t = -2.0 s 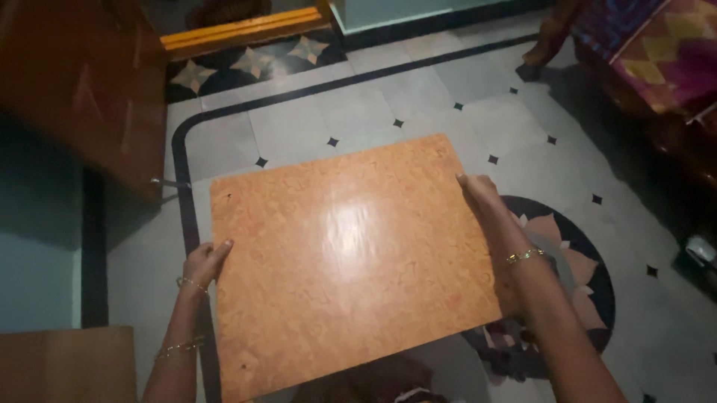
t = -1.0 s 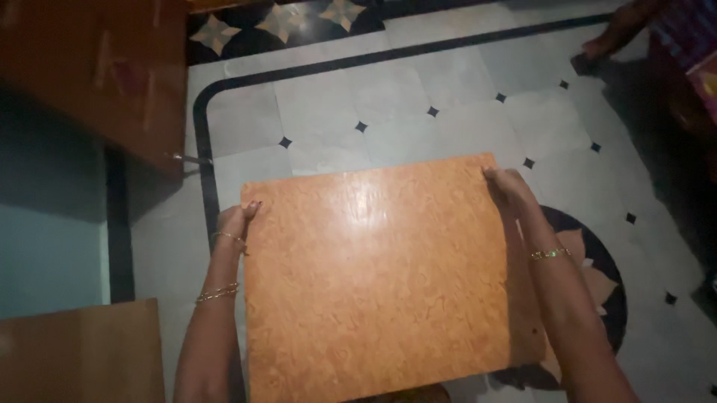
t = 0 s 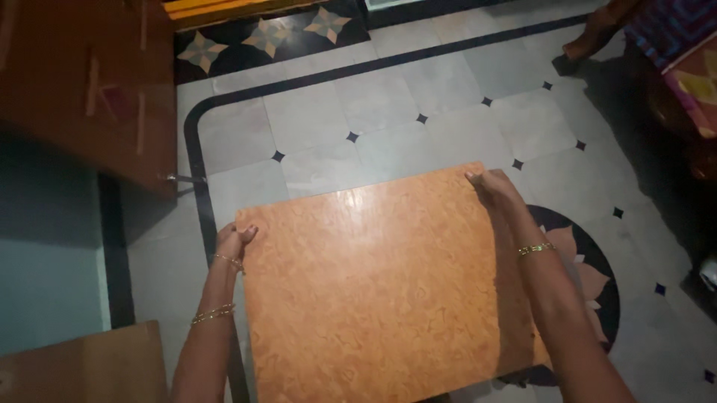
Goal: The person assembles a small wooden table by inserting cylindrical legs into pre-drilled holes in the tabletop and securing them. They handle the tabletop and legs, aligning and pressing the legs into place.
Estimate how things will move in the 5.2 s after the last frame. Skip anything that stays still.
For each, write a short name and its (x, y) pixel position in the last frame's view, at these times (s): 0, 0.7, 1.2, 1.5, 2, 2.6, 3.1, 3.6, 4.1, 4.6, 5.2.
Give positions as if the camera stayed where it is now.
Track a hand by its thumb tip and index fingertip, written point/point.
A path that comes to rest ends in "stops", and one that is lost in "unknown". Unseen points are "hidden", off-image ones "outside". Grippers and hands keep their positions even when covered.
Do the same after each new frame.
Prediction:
orange laminated wooden board: (381, 289) (388, 294) (379, 295) (379, 295) (384, 300) (386, 303) (383, 292) (385, 300) (387, 295) (390, 300) (388, 304)
left hand: (254, 226)/(254, 221) (240, 248)/(238, 228) (255, 237)/(260, 236) (256, 238)/(259, 234) (225, 241)/(234, 236) (259, 237)/(247, 221) (248, 235)/(250, 225) (244, 248)/(253, 226) (259, 246)/(259, 232) (264, 233)/(270, 223) (232, 240)/(247, 235)
right hand: (466, 172)/(476, 182) (324, 188)/(326, 177) (224, 232)/(241, 223) (223, 233)/(239, 227) (275, 209)/(281, 193) (282, 233)/(293, 217) (285, 226)/(292, 210) (291, 234)/(298, 214) (252, 230)/(264, 220) (256, 242)/(265, 225) (248, 233)/(257, 220)

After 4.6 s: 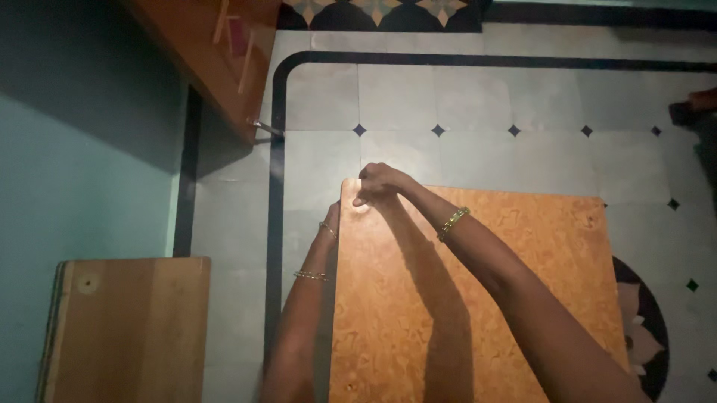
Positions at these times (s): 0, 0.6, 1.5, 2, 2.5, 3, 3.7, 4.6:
orange laminated wooden board: (476, 297) (476, 299) (464, 291) (471, 286) (481, 324) (457, 316) outside outside
left hand: (363, 193)/(367, 186) (335, 191)/(348, 190) (356, 240)/(339, 226) (331, 293)/(325, 284) (342, 301)/(337, 309) (288, 313)/(294, 322) outside outside
right hand: (359, 200)/(368, 186) (364, 190)/(368, 179) (606, 254)/(623, 245) (608, 314)/(626, 297) (619, 343)/(607, 348) (613, 338)/(599, 334) (450, 313)/(451, 294) (212, 279)/(209, 273)

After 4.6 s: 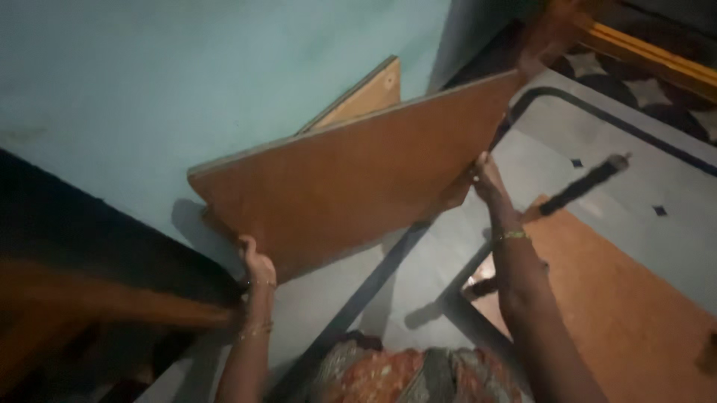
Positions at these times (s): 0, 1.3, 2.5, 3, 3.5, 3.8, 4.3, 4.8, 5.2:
orange laminated wooden board: (358, 179) (335, 175) (333, 193) (341, 197) (355, 204) (379, 195) (430, 192) (476, 185) (499, 157)
left hand: (246, 232)/(244, 225) (269, 260)/(260, 260) (304, 196)/(283, 173) (324, 187)/(314, 185) (340, 189)/(329, 189) (373, 181)/(360, 180) (425, 167)/(418, 156) (464, 150)/(464, 136) (490, 105)/(485, 95)
right hand: (483, 143)/(469, 147) (395, 120)/(417, 104) (347, 171)/(334, 129) (364, 170)/(352, 145) (373, 156)/(376, 149) (406, 161)/(408, 149) (469, 149)/(471, 146) (533, 144)/(535, 138) (564, 123)/(575, 110)

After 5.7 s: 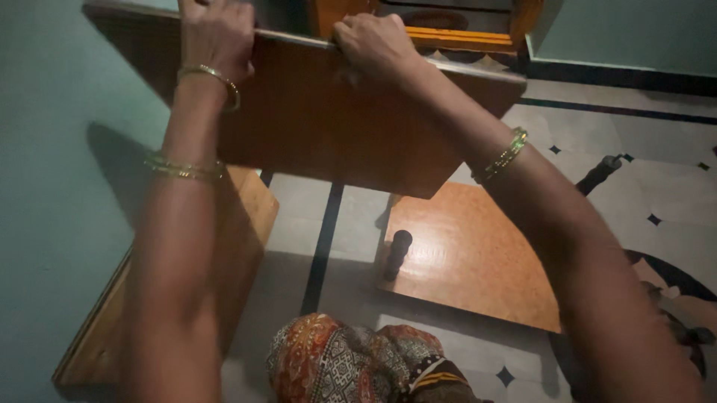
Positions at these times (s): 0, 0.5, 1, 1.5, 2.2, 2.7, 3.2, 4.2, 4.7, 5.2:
orange laminated wooden board: (314, 106) (335, 127) (308, 168) (292, 201) (277, 223) (274, 216) (273, 214) (210, 249) (201, 245) (209, 248)
left hand: (239, 45)/(240, 23) outside/(243, 1) (261, 59)/(259, 62) (270, 121)/(266, 123) (258, 156)/(260, 154) (294, 257)/(254, 262) (272, 276)/(261, 271) (132, 321)/(122, 319) (137, 322)/(97, 297) (140, 303)/(104, 285)
right hand: (340, 75)/(348, 42) (309, 62)/(315, 42) (286, 118)/(297, 98) (276, 172)/(289, 157) (252, 199)/(266, 183) (253, 190)/(257, 156) (261, 191)/(250, 182) (174, 225)/(166, 219) (156, 220)/(147, 215) (171, 238)/(142, 215)

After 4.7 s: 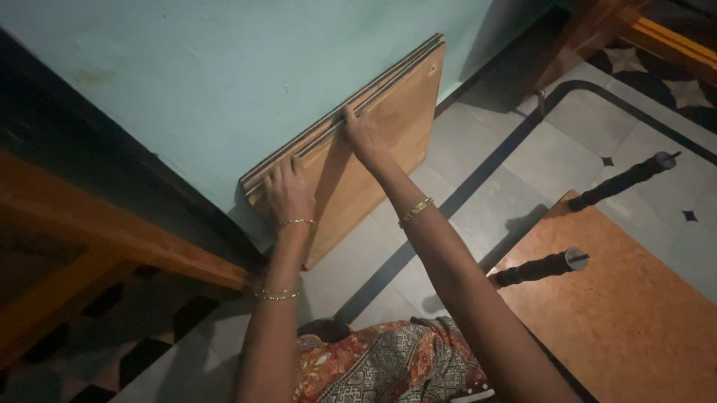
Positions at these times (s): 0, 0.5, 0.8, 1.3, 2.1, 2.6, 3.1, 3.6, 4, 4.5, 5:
orange laminated wooden board: (353, 157) (357, 162) (364, 151) (380, 147) stops
black cylindrical leg segment: (559, 264) (559, 264) (559, 264) (559, 264) (660, 270) (683, 273) (670, 250) (658, 236) (661, 238) (671, 238) (675, 234)
left hand: (305, 194)/(294, 159) (312, 181)/(300, 153) (330, 186)/(312, 148) (470, 232)/(470, 209) (648, 283)/(631, 253) (664, 285)/(655, 266) (612, 264)/(606, 253) (611, 255)/(607, 239) (622, 261)/(606, 228) (618, 269)/(608, 238) (619, 269)/(601, 248)
right hand: (349, 121)/(344, 112) (352, 142)/(345, 112) (388, 164)/(394, 120) (574, 231)/(589, 213) outside (676, 297)/(686, 288) (645, 247)/(672, 237) (626, 229)/(651, 230) (625, 228)/(647, 225) (653, 239)/(666, 219) (669, 241)/(693, 209)

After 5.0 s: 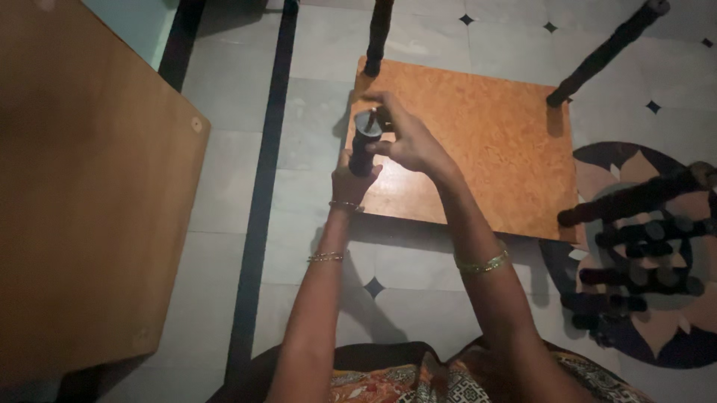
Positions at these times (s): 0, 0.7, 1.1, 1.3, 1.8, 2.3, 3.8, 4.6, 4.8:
black cylindrical leg segment: (364, 137) (360, 139) (361, 136) (362, 135) (362, 136) (369, 132) (500, 149) (586, 284) (574, 273)
left hand: (380, 167)/(357, 157) (379, 167)/(358, 147) (375, 168)/(357, 146) (378, 169)/(359, 149) (379, 167)/(360, 153) (382, 173)/(363, 154) (441, 144)/(443, 137) (499, 227)/(497, 219) (489, 224)/(488, 217)
right hand: (362, 149)/(365, 97) (353, 150)/(366, 111) (357, 147)/(367, 107) (354, 155)/(364, 98) (361, 148)/(357, 107) (365, 148)/(371, 100) (509, 131)/(536, 113) (561, 280)/(566, 274) (539, 294)/(539, 293)

